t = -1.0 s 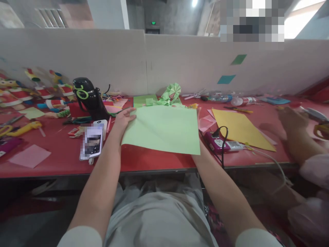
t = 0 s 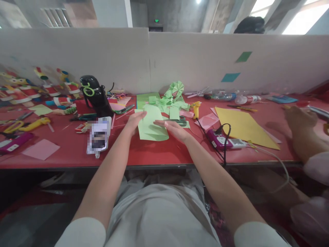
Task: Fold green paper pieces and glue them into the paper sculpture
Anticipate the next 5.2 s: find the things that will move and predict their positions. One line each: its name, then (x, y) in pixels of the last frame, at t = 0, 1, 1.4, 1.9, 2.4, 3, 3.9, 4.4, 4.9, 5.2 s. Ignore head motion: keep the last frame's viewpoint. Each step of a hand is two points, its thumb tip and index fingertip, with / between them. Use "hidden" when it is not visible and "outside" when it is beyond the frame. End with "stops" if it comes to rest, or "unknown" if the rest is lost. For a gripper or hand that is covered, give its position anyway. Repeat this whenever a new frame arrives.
large light green paper sheet: (152, 124) (160, 131) (161, 132) (161, 133) (162, 134) (161, 134) (144, 120) (133, 112) (135, 107) (125, 108)
left hand: (148, 112)/(148, 113) (155, 123)/(151, 115) (153, 118)/(152, 117) (152, 116)/(150, 117) (152, 116)/(149, 117) (149, 117)/(147, 118) unknown
right hand: (164, 123)/(155, 123) (166, 122)/(167, 118) (164, 127)/(165, 120) (163, 127)/(165, 120) (162, 127)/(165, 120) (161, 126)/(164, 119) (159, 128)/(157, 120) (160, 128)/(160, 119) (169, 113)/(167, 111) (165, 112)/(163, 108)

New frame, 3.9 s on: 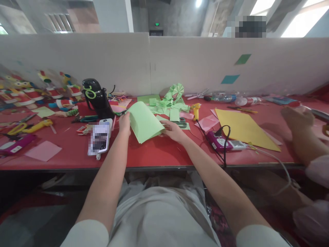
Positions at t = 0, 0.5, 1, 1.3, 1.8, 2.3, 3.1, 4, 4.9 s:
large light green paper sheet: (144, 121) (134, 114) (136, 109) (125, 109) stops
yellow hot glue gun: (196, 110) (196, 110) (196, 110) (196, 110) (196, 110) (196, 110) (196, 110) (195, 109) (174, 109)
small folded green paper piece: hidden hidden hidden hidden (149, 109) (155, 119) (148, 119) (156, 119) (153, 113)
small folded green paper piece: hidden hidden hidden hidden hidden hidden (156, 110) (167, 128) (167, 128)
right hand: (159, 130)/(158, 122) (160, 130)/(160, 120) (169, 114)/(167, 112) (165, 113)/(163, 110) (166, 109)/(162, 107) (165, 108)/(163, 105) (159, 111)/(156, 112) (192, 115)/(198, 114) (168, 112)/(170, 117)

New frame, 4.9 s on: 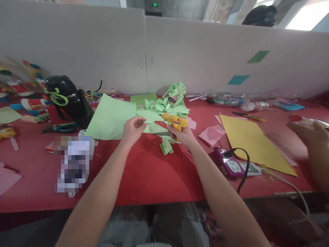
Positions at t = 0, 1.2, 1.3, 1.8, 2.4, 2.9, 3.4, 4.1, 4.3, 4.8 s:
yellow hot glue gun: (175, 121) (170, 126) (170, 126) (170, 126) (170, 127) (169, 127) (180, 119) (186, 116) (183, 119) (178, 120)
small folded green paper piece: (149, 124) (153, 127) (153, 127) (153, 127) (153, 127) (148, 121) (144, 119) stops
left hand: (147, 123)/(145, 121) (150, 124)/(150, 120) (150, 123)/(150, 119) (150, 123)/(151, 119) (150, 123)/(151, 119) (145, 119)/(145, 115) (140, 118)/(141, 114) stops
right hand: (167, 125)/(170, 130) (164, 132)/(165, 134) (164, 132)/(165, 133) (165, 133)/(165, 133) (165, 134)/(166, 135) (165, 134)/(165, 134) (178, 127)/(180, 124) (185, 122)/(187, 121) (182, 124)/(185, 124) (177, 128)/(180, 123)

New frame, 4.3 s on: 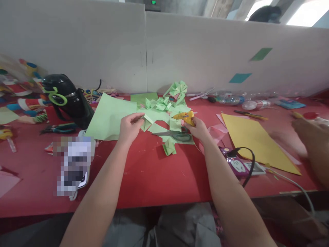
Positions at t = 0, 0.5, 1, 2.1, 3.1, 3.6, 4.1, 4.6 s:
small folded green paper piece: (149, 120) (149, 118) (149, 119) (157, 121) (162, 122) (163, 125) (164, 125) (169, 129)
small folded green paper piece: (169, 147) (169, 147) (167, 154) (165, 123) (166, 122) (166, 126) (167, 126) (172, 132)
left hand: (144, 119)/(145, 114) (144, 119)/(145, 115) (144, 120)/(144, 117) (157, 123)/(154, 122) (162, 125)/(161, 120) (159, 126)/(162, 121) (163, 128)/(164, 123) (167, 126)/(165, 123)
right hand: (185, 124)/(187, 123) (179, 128)/(182, 123) (168, 153)/(169, 148) (167, 125)/(172, 123) (164, 127)/(172, 124) (166, 127)/(167, 124) (165, 127)/(168, 127) (165, 130)/(162, 129)

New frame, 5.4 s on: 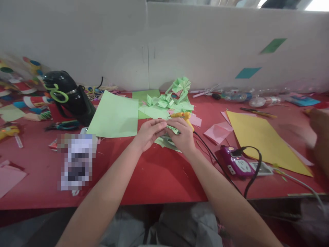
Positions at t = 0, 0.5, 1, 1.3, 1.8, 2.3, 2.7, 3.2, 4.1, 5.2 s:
small folded green paper piece: (170, 128) (170, 124) (159, 124) (150, 122) (151, 122) (139, 115) (130, 112) (137, 113) (138, 113) (150, 121)
small folded green paper piece: (174, 130) (173, 125) (162, 126) (152, 124) (152, 123) (141, 115) (132, 113) (139, 114) (139, 115) (152, 123)
small folded green paper piece: hidden hidden hidden hidden hidden (156, 115) (160, 126) (151, 126) (157, 122) (161, 114)
left hand: (166, 123)/(166, 121) (168, 125)/(165, 124) (157, 122)/(153, 124) (148, 121)/(144, 118) (148, 120)/(146, 121) (135, 119)/(134, 114) (128, 115)/(127, 110) (134, 117)/(132, 112) (135, 117)/(134, 112) (150, 125)/(149, 116)
right hand: (165, 127)/(163, 125) (165, 127)/(167, 130) (165, 124)/(165, 118) (168, 113)/(162, 112) (165, 115)/(162, 111) (161, 119)/(157, 115) (169, 133)/(164, 135) (158, 137)/(153, 133) (158, 134)/(157, 133) (181, 126)/(185, 125)

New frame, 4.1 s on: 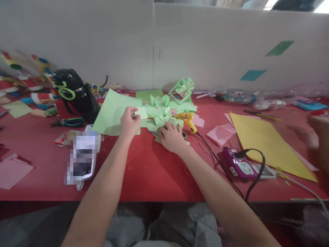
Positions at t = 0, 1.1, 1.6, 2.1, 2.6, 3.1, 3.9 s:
yellow hot glue gun: (187, 119) (186, 119) (191, 114) (175, 122) (174, 123) (173, 123) (191, 115)
small folded green paper piece: (141, 113) (153, 121) (154, 122) (158, 124) (158, 124) (157, 123) (156, 122)
small folded green paper piece: (143, 114) (155, 122) (156, 123) (160, 126) (160, 127) (159, 126) (159, 124)
small folded green paper piece: (160, 121) (165, 114) stops
left hand: (139, 116)/(138, 111) (154, 124)/(153, 115) (155, 126)/(153, 116) (160, 130)/(158, 119) (161, 132)/(159, 119) (160, 131)/(157, 118) (157, 129)/(154, 117)
right hand: (161, 133)/(159, 133) (183, 126)/(187, 125) (184, 119)/(185, 120) (172, 128)/(171, 127) (173, 130)/(173, 130) (173, 131)/(172, 130) (186, 121)/(191, 123)

